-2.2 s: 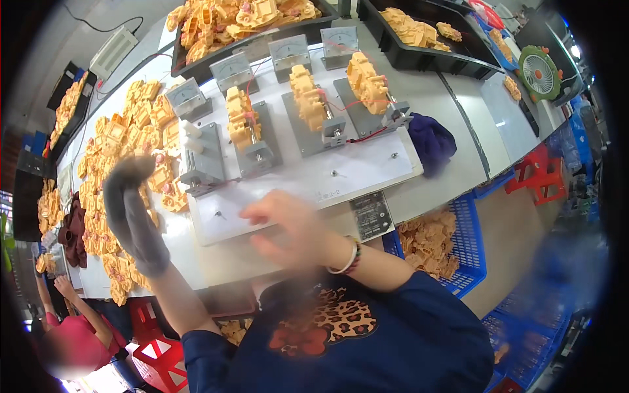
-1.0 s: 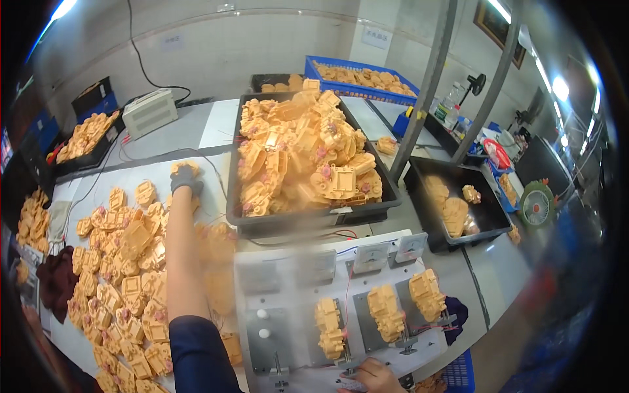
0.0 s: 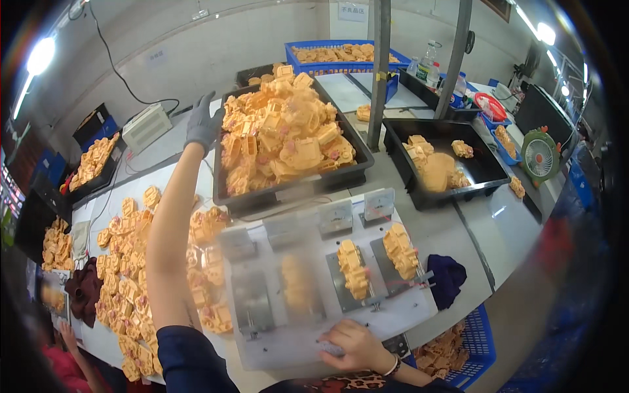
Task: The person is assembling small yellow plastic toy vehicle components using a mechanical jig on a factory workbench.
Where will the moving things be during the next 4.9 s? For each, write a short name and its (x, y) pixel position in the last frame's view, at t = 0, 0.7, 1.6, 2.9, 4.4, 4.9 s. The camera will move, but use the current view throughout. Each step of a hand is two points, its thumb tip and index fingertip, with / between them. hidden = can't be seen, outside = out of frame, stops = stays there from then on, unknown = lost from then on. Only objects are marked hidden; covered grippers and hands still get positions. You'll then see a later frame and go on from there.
left hand: (222, 108)/(213, 89) (260, 348)/(262, 344) (266, 333)/(267, 330) (267, 333)/(268, 331) (263, 70)/(243, 59) (259, 327)/(255, 314)
right hand: (321, 352)/(323, 339) (321, 338)/(323, 335) (321, 337)/(325, 335) (321, 335)/(327, 334) (320, 347)/(312, 315) (351, 337)/(358, 319)

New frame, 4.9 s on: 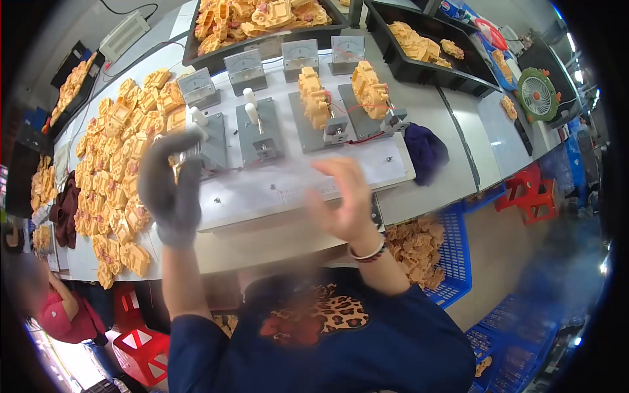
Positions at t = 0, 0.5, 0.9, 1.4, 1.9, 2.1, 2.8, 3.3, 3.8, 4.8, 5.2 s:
yellow plastic toy gearbox: (313, 97) (313, 97) (313, 97) (313, 97) (313, 97) (313, 97) (313, 97) (321, 18) hidden hidden hidden
left hand: (195, 152)/(191, 132) (229, 189)/(229, 187) (228, 190)/(227, 187) (228, 192)/(227, 189) (229, 190)/(228, 188) (230, 190)/(228, 187) (307, 127)/(301, 110) (329, 13)/(311, 13) (316, 43)/(311, 28) (225, 191)/(226, 185) (230, 193)/(229, 187)
right hand: (311, 189)/(317, 162) (330, 170)/(340, 171) (333, 170)/(343, 173) (336, 172)/(342, 171) (337, 168)/(340, 166) (336, 170)/(340, 167) (341, 163)/(350, 139) (338, 180)/(343, 148) (346, 170)/(358, 136) (388, 156)/(399, 163) (395, 160)/(398, 157)

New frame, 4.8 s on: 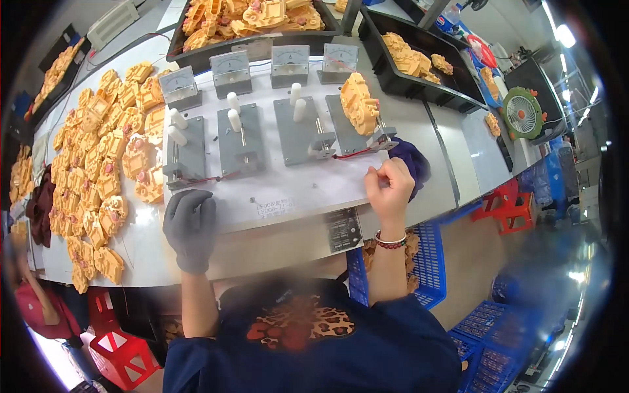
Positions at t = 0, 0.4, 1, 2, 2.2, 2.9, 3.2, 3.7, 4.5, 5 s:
left hand: (202, 201)/(203, 195) (207, 203)/(206, 197) (208, 203)/(206, 198) (207, 201)/(206, 195) (207, 201)/(207, 196) (219, 203)/(216, 200) (221, 205)/(219, 202) (205, 214)/(204, 209) (165, 257)/(164, 252) (169, 255)/(168, 252)
right hand: (371, 171)/(381, 178) (377, 174)/(380, 172) (375, 171)/(377, 169) (372, 174)/(378, 171) (372, 175)/(378, 172) (374, 173)/(383, 175) (374, 175)/(382, 177) (451, 148)/(442, 143) outside outside

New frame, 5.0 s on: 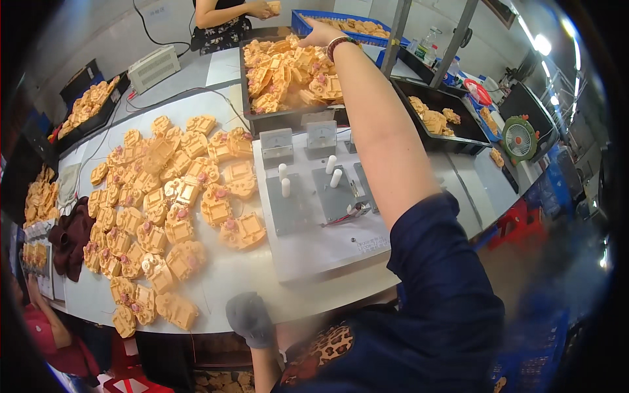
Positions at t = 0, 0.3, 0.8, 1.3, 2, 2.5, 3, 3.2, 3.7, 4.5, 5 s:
yellow plastic toy gearbox: hidden hidden hidden hidden hidden hidden (278, 13) (285, 15) (299, 17) (319, 300) (269, 174)
right hand: (298, 46)/(306, 19) (299, 47)/(306, 19) (299, 48)/(305, 20) (297, 55)/(300, 32) (317, 55)/(317, 42) (357, 59)/(357, 37) (284, 49)/(293, 27) (276, 27)/(297, 15) (310, 28)/(320, 26) (346, 302)/(346, 282) (297, 261)/(293, 232)

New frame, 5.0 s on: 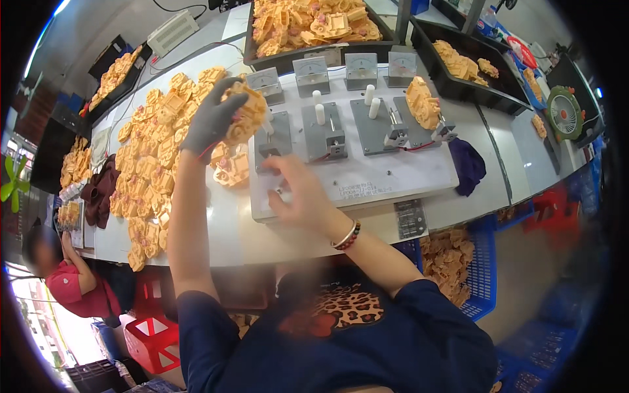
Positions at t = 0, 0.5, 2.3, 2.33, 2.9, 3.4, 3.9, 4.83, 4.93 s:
yellow plastic toy gearbox: (246, 111) (265, 122) (274, 117) (272, 117) (209, 12) (246, 4) (240, 4) (224, 11) hidden
left hand: (241, 92)/(241, 83) (266, 103)/(251, 90) (252, 118)/(256, 113) (259, 119)/(259, 117) (210, 3)/(209, 7) outside/(247, 1) (243, 1)/(242, 3) (192, 12)/(195, 11) (185, 12)/(187, 11)
right hand: (271, 198)/(267, 167) (281, 200)/(274, 170) (268, 192)/(265, 160) (268, 195)/(263, 164) (358, 210)/(356, 186) (420, 199)/(418, 198) (414, 185)/(413, 183) (409, 185)/(408, 184) (414, 180)/(417, 175)

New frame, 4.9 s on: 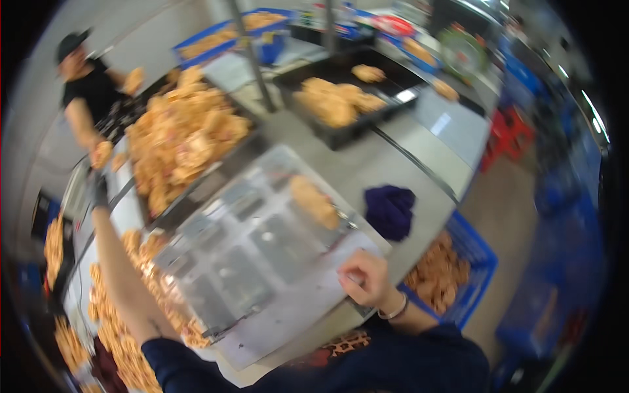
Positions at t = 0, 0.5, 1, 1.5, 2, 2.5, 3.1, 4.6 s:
yellow plastic toy gearbox: (313, 201) (313, 201) (270, 131) (420, 235) (478, 133) stops
left hand: (66, 182)/(68, 177) (231, 194)/(249, 168) (261, 158)/(271, 116) (328, 357)/(323, 313) outside outside outside (206, 341)/(183, 333)
right hand: (346, 279)/(347, 274) (346, 235)/(359, 208) (344, 245)/(358, 224) (427, 224)/(417, 209) (415, 219)/(411, 205) (414, 249)/(413, 232) (384, 247)/(373, 198) (400, 194)/(405, 175)

